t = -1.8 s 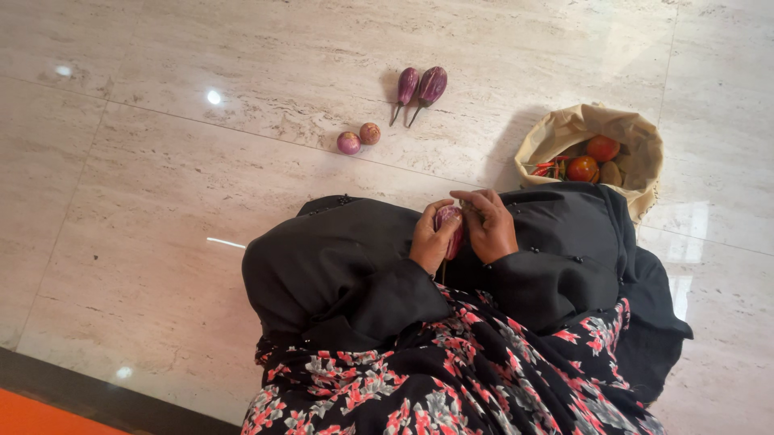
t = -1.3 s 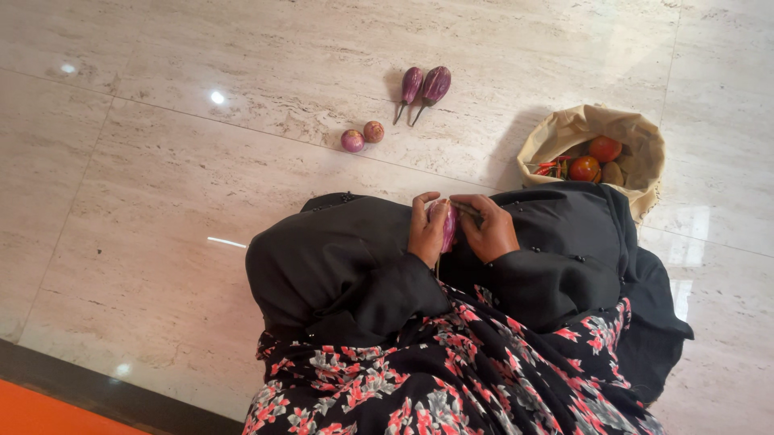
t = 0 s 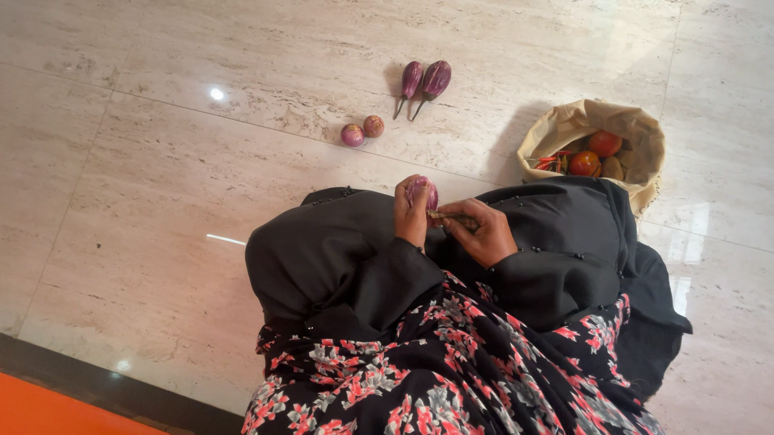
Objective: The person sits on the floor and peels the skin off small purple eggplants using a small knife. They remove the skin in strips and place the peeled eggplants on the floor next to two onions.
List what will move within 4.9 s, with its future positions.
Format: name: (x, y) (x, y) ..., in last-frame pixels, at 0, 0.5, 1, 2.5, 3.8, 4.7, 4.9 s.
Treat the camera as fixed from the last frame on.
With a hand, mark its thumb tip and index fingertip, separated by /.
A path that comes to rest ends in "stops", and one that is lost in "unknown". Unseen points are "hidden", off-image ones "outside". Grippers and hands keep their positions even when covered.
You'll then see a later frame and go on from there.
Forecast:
small purple striped eggplant: (423, 198) (444, 210) (440, 211) (438, 187) (451, 213) (445, 207) (457, 213)
small grey-green scrub pad: (453, 219) (477, 191) (474, 194) (471, 198) (473, 199) (483, 202) (483, 203)
left hand: (423, 186)/(420, 181) (457, 200)/(451, 192) (449, 193)/(445, 192) (445, 169)/(438, 162) (448, 191)/(455, 193) (441, 188)/(449, 190) (445, 195)/(461, 198)
right hand: (446, 222)/(443, 210) (473, 197)/(473, 179) (465, 195)/(465, 182) (471, 201)/(463, 184) (473, 205)/(462, 185) (482, 207)/(472, 191) (479, 205)/(472, 188)

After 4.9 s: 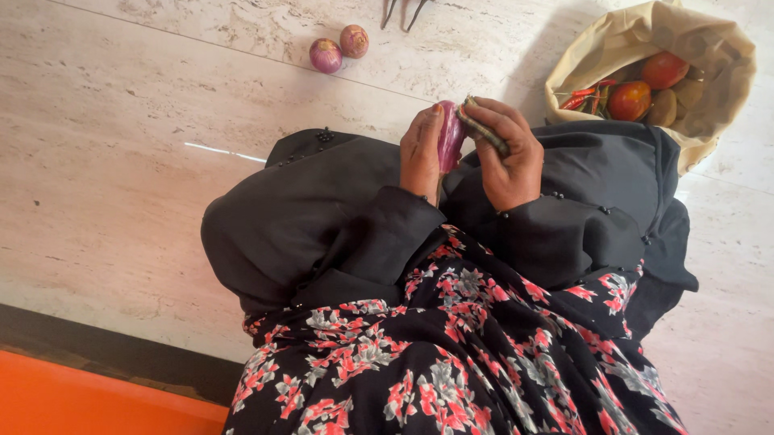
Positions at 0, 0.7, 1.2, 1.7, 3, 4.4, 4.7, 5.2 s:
small purple striped eggplant: (446, 135) (438, 130) (439, 132) (446, 133) (414, 122) (420, 120) (455, 141) (421, 121)
small grey-green scrub pad: (483, 129) (476, 149) (481, 139) (489, 121) (461, 146) (461, 146) (484, 124) (470, 144)
left hand: (431, 113)/(450, 114) (440, 115)/(442, 110) (435, 112)/(442, 102) (441, 113)/(448, 105) (418, 107)/(408, 94) (418, 99)/(413, 84) (450, 115)/(463, 111) (441, 112)/(415, 95)
right hand: (477, 132)/(470, 109) (476, 152)/(458, 140) (478, 148)/(465, 133) (486, 128)/(479, 105) (467, 150)/(447, 136) (462, 150)/(448, 135) (480, 126)/(472, 109) (465, 143)/(455, 130)

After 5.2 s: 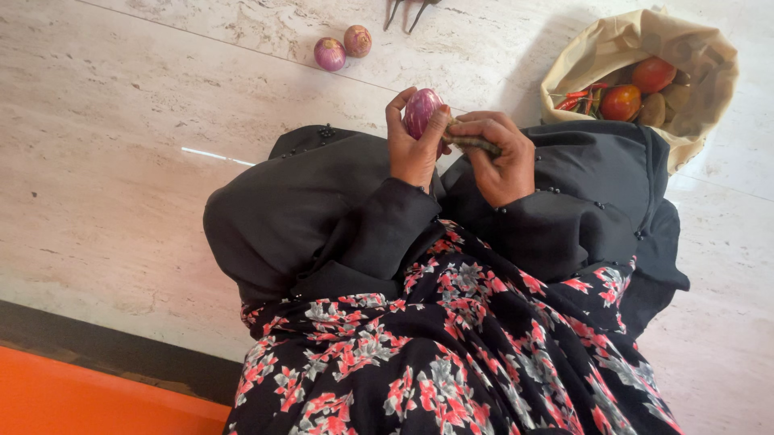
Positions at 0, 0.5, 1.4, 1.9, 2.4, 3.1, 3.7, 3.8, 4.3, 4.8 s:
small purple striped eggplant: (423, 118) (437, 127) (431, 124) (449, 135) (422, 121) (432, 123) (427, 125) (423, 125) (439, 133) (444, 133)
small grey-green scrub pad: (472, 141) (479, 127) (468, 135) (482, 122) (472, 138) (475, 137) (469, 135) (463, 140) (481, 132) (486, 132)
left hand: (444, 109)/(417, 93) (447, 106)/(443, 97) (418, 102)/(427, 99) (458, 113)/(455, 110) (438, 107)/(425, 93) (429, 103)/(433, 94) (434, 107)/(422, 95) (427, 103)/(418, 95) (443, 110)/(441, 103) (440, 107)/(450, 107)
right hand: (467, 140)/(457, 127) (473, 131)/(465, 113) (468, 137)/(455, 123) (477, 126)/(468, 104) (468, 138)/(459, 125) (470, 136)/(463, 123) (465, 136)/(457, 122) (461, 142)/(453, 130) (478, 135)/(464, 122) (488, 133)/(471, 122)

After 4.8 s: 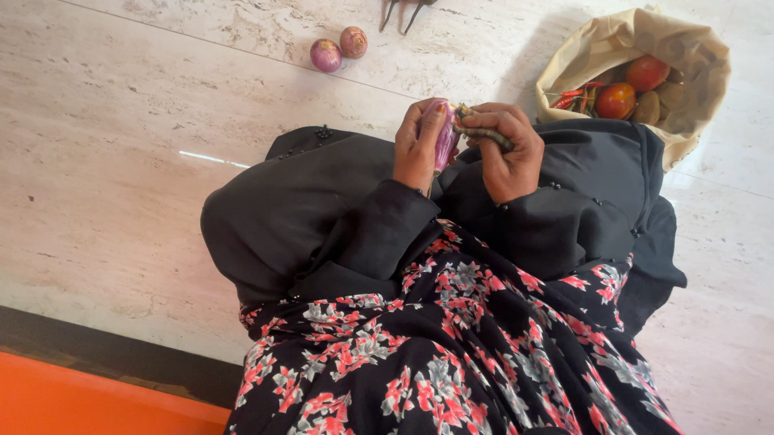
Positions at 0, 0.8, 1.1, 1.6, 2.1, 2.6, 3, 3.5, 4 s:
small purple striped eggplant: (441, 133) (432, 133) (440, 136) (432, 132) (429, 130) (416, 122) (438, 135) stops
small grey-green scrub pad: (483, 132) (473, 139) (482, 137) (475, 142) (471, 145) (471, 143) (484, 134) (487, 131) (475, 136)
left hand: (437, 107)/(446, 107) (434, 108)/(441, 103) (440, 113)/(447, 107) (433, 108)/(439, 102) (430, 104)/(434, 98) (415, 94)/(410, 87) (447, 113)/(448, 107) (448, 113)/(445, 103) (440, 111)/(438, 102)
right hand: (484, 133)/(467, 122) (455, 137)/(460, 121) (466, 131)/(466, 117) (461, 136)/(456, 124) (457, 138)/(451, 126) (457, 138)/(452, 126) (469, 128)/(467, 113) (473, 126)/(472, 106) (462, 134)/(461, 114)

